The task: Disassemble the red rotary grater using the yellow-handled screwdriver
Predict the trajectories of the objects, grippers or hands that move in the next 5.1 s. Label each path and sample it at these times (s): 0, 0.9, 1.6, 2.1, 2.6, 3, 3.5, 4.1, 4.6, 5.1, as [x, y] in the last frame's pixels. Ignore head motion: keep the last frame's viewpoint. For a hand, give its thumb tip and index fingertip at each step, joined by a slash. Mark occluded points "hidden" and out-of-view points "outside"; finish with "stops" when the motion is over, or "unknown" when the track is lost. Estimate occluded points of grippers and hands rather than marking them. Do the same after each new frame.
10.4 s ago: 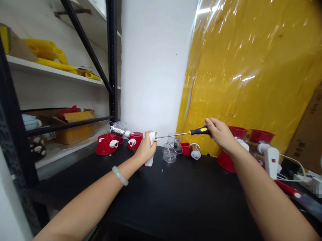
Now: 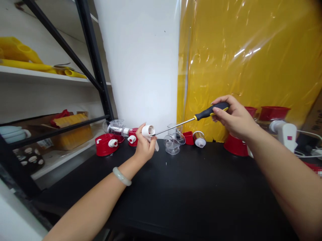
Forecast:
black and yellow screwdriver: [195, 118] [197, 118] [197, 118] [202, 128] [192, 154] [189, 162] [187, 175] stops
white crank arm with red grip: hidden [151, 136] [151, 135] [151, 135] [159, 151] [159, 152] [160, 151] [162, 156] stops
right hand: [211, 109]/[212, 106] [212, 107]/[213, 105] [212, 107]/[214, 104] [210, 111]/[214, 110] [196, 143]/[198, 146] [193, 151]/[197, 153] [178, 149]/[177, 146] [172, 153]/[171, 152] [173, 154]/[173, 153] [175, 154]/[172, 153]

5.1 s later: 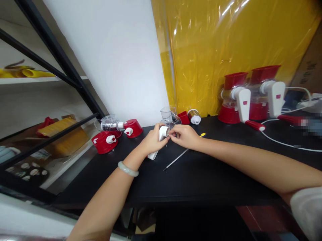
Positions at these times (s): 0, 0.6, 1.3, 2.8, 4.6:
white crank arm with red grip: [159, 141] [156, 138] [163, 134] [162, 135] [153, 138]
small metal screw: [169, 135] [170, 148] stops
left hand: [169, 138]/[166, 126] [165, 132]/[164, 126] [169, 140]/[163, 125] [168, 145]/[161, 126] [156, 123]/[157, 124]
right hand: [171, 136]/[169, 136] [173, 147]/[172, 148] [166, 130]/[169, 135] [167, 129]/[170, 137] [190, 125]/[191, 128]

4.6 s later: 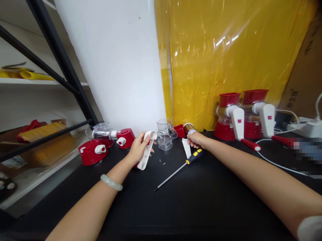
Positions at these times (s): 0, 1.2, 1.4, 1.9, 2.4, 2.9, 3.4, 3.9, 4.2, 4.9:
white crank arm with red grip: [146, 151] [149, 169] [150, 170] [150, 170] [149, 169] [150, 163] stops
left hand: [152, 135]/[152, 136] [164, 144]/[165, 163] [164, 144]/[165, 165] [165, 145]/[165, 166] [166, 144]/[165, 163] [163, 142]/[163, 153] [164, 142]/[167, 155] [166, 144]/[166, 156] [166, 145]/[166, 156] [159, 156]/[159, 158]
right hand: [187, 139]/[187, 142] [159, 160]/[161, 161] [159, 161]/[163, 162] [160, 163]/[164, 163] [160, 165]/[162, 165] [164, 153]/[163, 146] [161, 159]/[160, 147] [162, 156]/[160, 147] [161, 158]/[161, 148] [161, 157]/[161, 150]

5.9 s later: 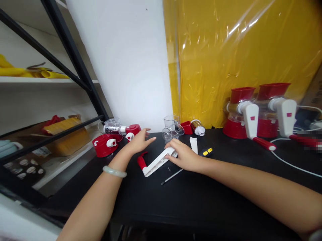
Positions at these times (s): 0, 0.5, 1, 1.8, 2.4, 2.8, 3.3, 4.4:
white crank arm with red grip: [158, 161] [159, 164] [159, 163] [158, 163] [162, 160] [158, 162] [130, 150] [128, 154]
clear plastic grater housing: [172, 129] [172, 129] [149, 128] [148, 129] stops
left hand: [157, 139]/[152, 131] [175, 135]/[158, 120] [152, 129]/[138, 123] [152, 131]/[139, 125] [164, 154]/[160, 143] [153, 169]/[157, 161] [129, 156]/[127, 155] [151, 157]/[150, 152]
right hand: [167, 158]/[165, 151] [166, 158]/[165, 152] [167, 159]/[165, 153] [167, 160]/[166, 154] [167, 156]/[165, 151] [164, 162]/[161, 151] [185, 141]/[184, 138] [193, 139]/[188, 138]

